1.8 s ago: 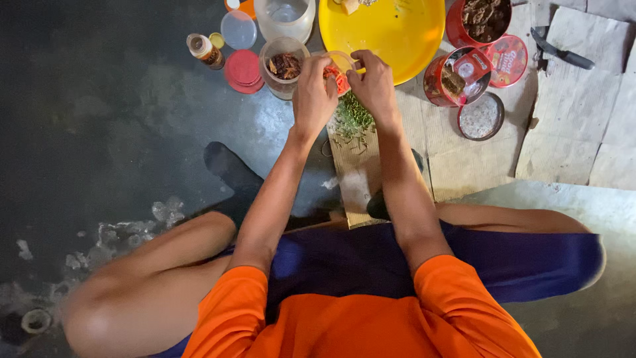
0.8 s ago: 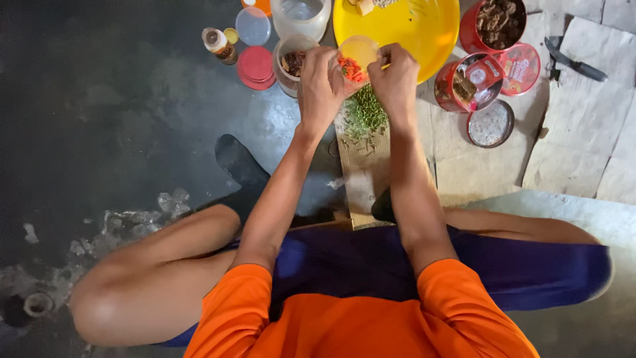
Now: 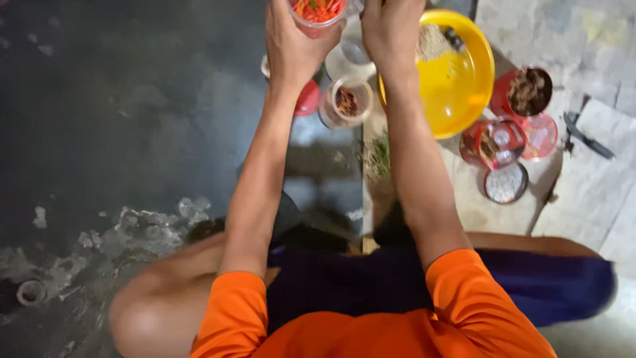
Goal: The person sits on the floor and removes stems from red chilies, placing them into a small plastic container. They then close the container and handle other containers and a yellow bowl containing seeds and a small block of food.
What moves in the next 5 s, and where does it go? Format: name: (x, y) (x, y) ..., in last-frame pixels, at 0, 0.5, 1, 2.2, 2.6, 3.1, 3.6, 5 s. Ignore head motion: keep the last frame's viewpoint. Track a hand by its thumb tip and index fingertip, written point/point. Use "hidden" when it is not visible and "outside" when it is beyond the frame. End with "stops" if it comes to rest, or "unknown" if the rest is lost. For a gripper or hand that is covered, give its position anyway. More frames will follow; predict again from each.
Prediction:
clear container of red chilies: (318, 10) (280, 6) (284, 12) (292, 39) stops
translucent round lid: (312, 56) (312, 56) (317, 73) (288, 18) (287, 18) (290, 19) (290, 15) (296, 15)
left hand: (339, 22)/outside (296, 19)/outside (299, 30)/outside (311, 50)/outside (311, 49)/(274, 2) (309, 48)/(272, 0) (307, 48)/outside (314, 48)/(276, 0)
right hand: outside (310, 65)/(307, 54) (323, 64)/(310, 53) (287, 3)/outside (300, 50)/(268, 2) (274, 19)/outside (291, 13)/outside (287, 49)/outside

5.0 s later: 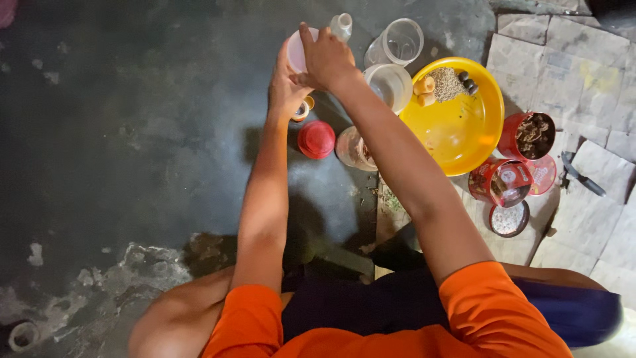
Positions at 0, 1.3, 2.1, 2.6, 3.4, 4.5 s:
clear jar of dried chilies: (355, 148) (355, 148) (355, 148) (355, 148) (379, 120) (393, 113)
red jar lid: (316, 137) (305, 125) (305, 116) (293, 118) (372, 108) (378, 111)
left hand: (324, 81)/(290, 37) (294, 145)/(291, 125) (307, 144)/(293, 115) (293, 138)/(281, 115) (357, 133)/(353, 97) (375, 138)/(369, 99)
right hand: (297, 81)/(307, 24) (304, 136)/(303, 121) (299, 119)/(311, 104) (288, 147)/(292, 103) (362, 129)/(370, 90) (364, 131)/(376, 97)

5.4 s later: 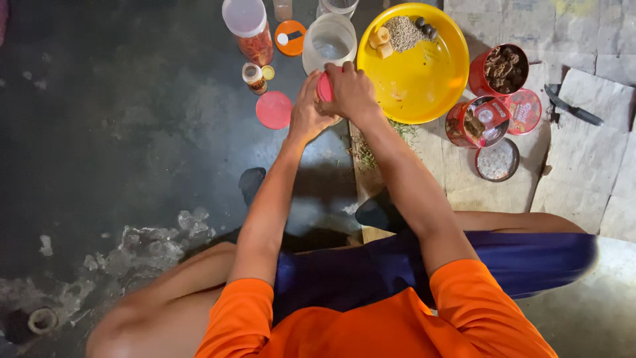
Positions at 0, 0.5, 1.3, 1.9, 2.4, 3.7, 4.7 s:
clear jar of dried chilies: (329, 103) (326, 105) (317, 89) (271, 85) (198, 79) (211, 72) (211, 72)
red jar lid: (333, 87) (330, 88) (311, 64) (252, 47) (170, 60) (185, 56) (185, 56)
wide translucent plastic jar: (330, 43) (330, 43) (330, 43) (330, 43) (330, 43) (328, 63) (298, 64)
narrow clear plastic jar: (337, 7) (337, 7) (337, 7) (337, 7) (337, 7) (344, 7) (353, 37)
left hand: (339, 115)/(318, 72) (343, 118)/(315, 71) (332, 94)/(289, 47) (279, 85)/(223, 35) (212, 75)/(147, 65) (326, 96)/(321, 62) (344, 88)/(347, 55)
right hand: (323, 107)/(329, 67) (320, 105)/(326, 62) (319, 56)/(333, 34) (299, 39)/(298, 46) (288, 68)/(291, 59) (345, 30)/(357, 5) (363, 64)/(361, 49)

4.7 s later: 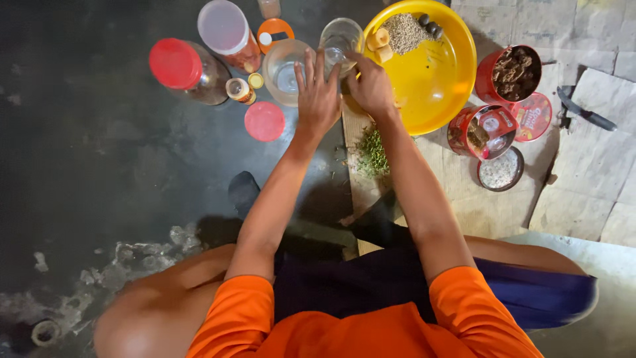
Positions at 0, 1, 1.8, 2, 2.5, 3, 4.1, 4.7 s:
pinkish-red jar lid: (264, 120) (264, 120) (264, 120) (264, 120) (264, 120) (264, 120) (264, 120) (259, 138)
wide translucent plastic jar: (289, 73) (282, 87) stops
narrow clear plastic jar: (340, 45) (335, 60) stops
tan block of palm sugar: (384, 54) (375, 68) (338, 64) (337, 70) (330, 61) stops
tan palm sugar pieces: (379, 39) (379, 39) (379, 39) (379, 39) (379, 39) (370, 51) (343, 63) (340, 76)
left hand: (335, 95)/(337, 62) (341, 85)/(335, 64) (337, 85)/(323, 71) (337, 84)/(322, 70) (335, 83)/(322, 72) (334, 79)/(321, 75) (329, 95)/(318, 75) (286, 144)/(267, 132)
right hand: (353, 70)/(351, 54) (370, 71)/(381, 63) (334, 72)/(340, 57) (336, 72)/(343, 62) (377, 48)/(379, 44) (372, 59)/(374, 41) (340, 66)/(343, 51) (296, 133)/(298, 131)

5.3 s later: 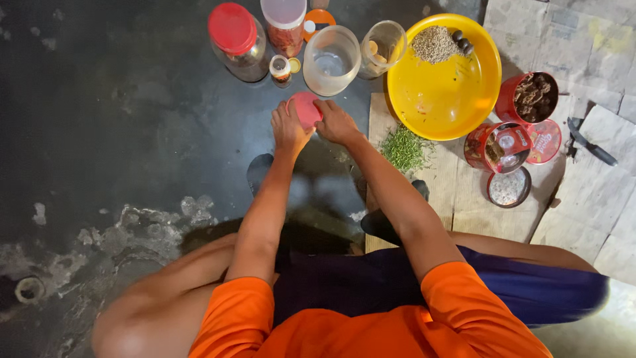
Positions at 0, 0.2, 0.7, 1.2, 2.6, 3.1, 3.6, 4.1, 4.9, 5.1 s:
pinkish-red jar lid: (305, 108) (312, 114) (373, 101) (410, 60) (338, 143) stops
wide translucent plastic jar: (331, 61) (331, 61) (331, 61) (331, 61) (340, 58) (361, 93) (355, 113) stops
narrow clear plastic jar: (382, 48) (382, 48) (382, 48) (382, 48) (382, 37) (381, 28) (390, 40) stops
orange lid with black tape: (319, 22) (319, 22) (319, 22) (319, 22) (319, 22) (319, 22) (321, 45) (323, 55) (327, 57) (337, 40)
small white bottle cap: (309, 26) (309, 26) (309, 26) (309, 26) (309, 26) (309, 26) (309, 26) (316, 51) (312, 65) (312, 65)
tan block of palm sugar: (372, 48) (372, 48) (372, 48) (372, 48) (368, 38) (367, 29) (373, 43) (373, 43) (373, 43) hidden
tan palm sugar pieces: (380, 59) (380, 59) (380, 59) (380, 59) (380, 48) (380, 38) (384, 53) (384, 53) (384, 53) hidden
left hand: (313, 130)/(292, 98) (313, 125)/(299, 100) (360, 99)/(349, 93) (367, 89)/(366, 68) (355, 75)/(336, 60) (352, 81)/(340, 71) (324, 83)/(318, 65) (327, 80)/(317, 59) (319, 72)/(320, 69) (325, 56)/(325, 52)
right hand: (317, 125)/(315, 101) (318, 130)/(318, 96) (360, 130)/(378, 79) (380, 95)/(415, 42) (379, 59)/(389, 48) (379, 49)/(390, 35) (325, 64)/(318, 40) (324, 62)/(325, 35) (332, 51)/(325, 35) (339, 51)/(337, 15)

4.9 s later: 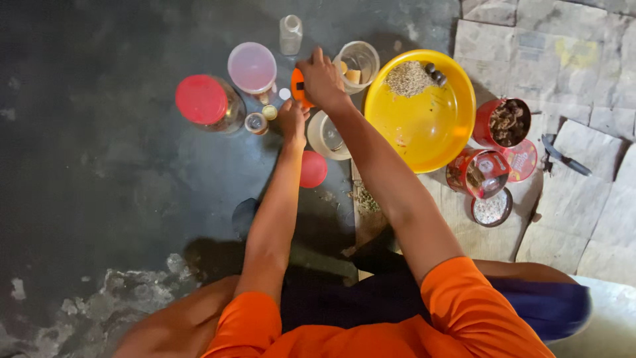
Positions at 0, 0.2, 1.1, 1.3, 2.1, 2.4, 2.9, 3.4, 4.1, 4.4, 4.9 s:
narrow clear plastic jar: (357, 66) (357, 66) (346, 79) (344, 80) (343, 84) (342, 81) (337, 86) (334, 86) (337, 72) (339, 56) (331, 45)
orange lid with black tape: (303, 87) (310, 71) (354, 60) (354, 61) (352, 67) (353, 64) (347, 71) (345, 73) (347, 56) (348, 36) (337, 22)
small clear bottle: (290, 34) (290, 34) (290, 34) (290, 34) (290, 34) (290, 34) (290, 34) (290, 34) (290, 34) (290, 34) (312, 41)
left hand: (299, 99)/(300, 97) (302, 85)/(302, 81) (345, 89)/(334, 45) (346, 90)/(332, 46) (352, 96)/(333, 48) (346, 91)/(331, 52) (346, 102)/(332, 61) (342, 102)/(332, 63) (306, 82)/(288, 56) (303, 66)/(288, 27) (310, 47)/(293, 28)
right hand: (307, 81)/(299, 66) (313, 81)/(307, 49) (349, 92)/(351, 42) (348, 93)/(352, 42) (346, 94)/(351, 56) (330, 83)/(361, 62) (331, 86)/(352, 60) (336, 92)/(353, 63) (335, 77)/(355, 43) (346, 68)/(357, 34) (350, 129)/(357, 119)

